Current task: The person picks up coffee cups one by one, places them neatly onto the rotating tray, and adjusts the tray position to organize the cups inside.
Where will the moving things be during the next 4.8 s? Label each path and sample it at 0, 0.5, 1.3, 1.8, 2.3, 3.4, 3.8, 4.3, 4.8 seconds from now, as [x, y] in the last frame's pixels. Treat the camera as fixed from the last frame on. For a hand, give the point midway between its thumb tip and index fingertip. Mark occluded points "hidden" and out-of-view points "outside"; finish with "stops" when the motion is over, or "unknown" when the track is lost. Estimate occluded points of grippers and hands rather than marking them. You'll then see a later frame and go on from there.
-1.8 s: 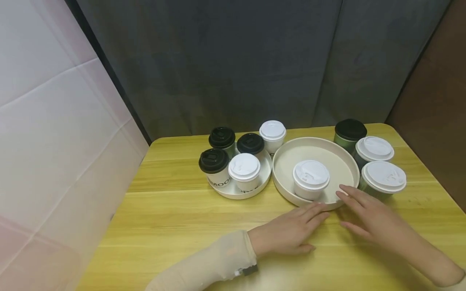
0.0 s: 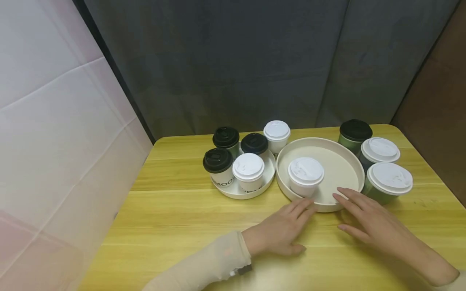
white cup with white lid: [306, 176] [298, 171] [293, 165] [292, 163] [292, 160] stops
left hand: [300, 225] [291, 219] [286, 216] [283, 212] [277, 205] [288, 202] [313, 197] [335, 191] [348, 184]
right hand: [324, 210] [321, 209] [316, 207] [312, 207] [309, 206] [329, 189] [353, 178] [370, 171] [374, 174]

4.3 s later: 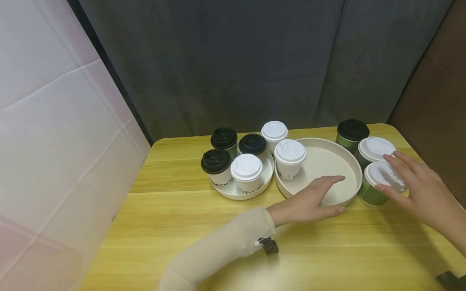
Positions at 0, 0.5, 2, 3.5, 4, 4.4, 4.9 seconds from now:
green cup with white lid: [382, 183] [382, 183] [382, 182] [385, 179] [378, 176] [365, 170] [343, 170]
left hand: [333, 191] [346, 183] [356, 188] [356, 185] [349, 183] [339, 180] [323, 182]
right hand: [367, 171] [371, 173] [369, 175] [373, 171] [365, 168] [353, 162] [333, 162]

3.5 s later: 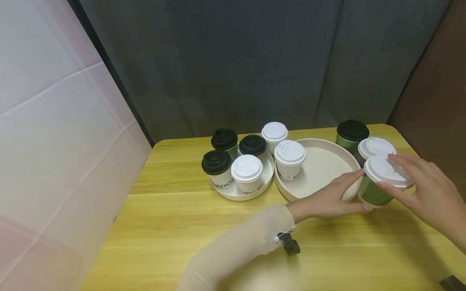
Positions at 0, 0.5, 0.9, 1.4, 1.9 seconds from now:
green cup with white lid: [384, 179] [376, 176] [363, 171] [342, 171] [329, 173]
left hand: [356, 186] [348, 183] [338, 181] [322, 182] [308, 184]
right hand: [372, 171] [364, 169] [352, 163] [332, 163] [317, 165]

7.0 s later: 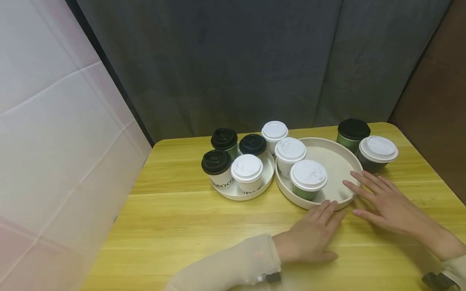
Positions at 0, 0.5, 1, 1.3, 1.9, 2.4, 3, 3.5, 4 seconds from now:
white cup with white lid: [290, 155] [291, 150] [293, 147] [294, 146] [298, 142] [301, 141] [303, 140] stops
green cup with white lid: [308, 179] [302, 176] [298, 173] [296, 173] [292, 168] [290, 164] [289, 162] stops
right hand: [337, 196] [332, 198] [328, 200] [326, 201] [323, 203] [321, 204] stops

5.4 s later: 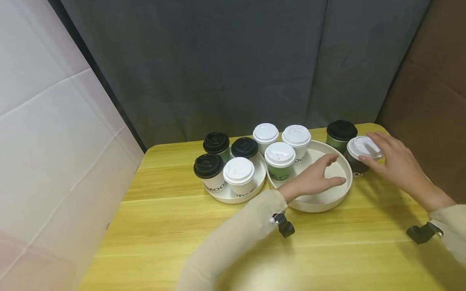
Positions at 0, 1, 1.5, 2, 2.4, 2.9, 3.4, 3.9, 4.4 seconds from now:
black cup with white lid: [362, 154] [361, 153] [362, 154] [368, 151] [369, 148] [361, 148] [349, 151] [334, 159] [318, 167]
left hand: [329, 166] [341, 161] [342, 160] [342, 158] [345, 156] [340, 155] [327, 162] [312, 170] [298, 178]
right hand: [351, 147] [350, 145] [351, 145] [357, 140] [358, 138] [350, 138] [339, 143] [322, 152] [308, 159]

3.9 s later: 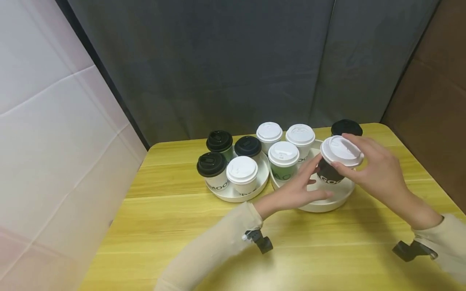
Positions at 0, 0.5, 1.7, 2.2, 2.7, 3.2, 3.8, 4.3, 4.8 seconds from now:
black cup with white lid: [339, 158] [323, 166] [310, 179] [307, 181] stops
left hand: [317, 169] [302, 178] [289, 192] [285, 194] [283, 194] [283, 194] [280, 197] [299, 225] [328, 227]
right hand: [327, 151] [312, 159] [299, 174] [294, 176] [293, 177] [292, 177] [293, 176] [318, 174] [333, 184]

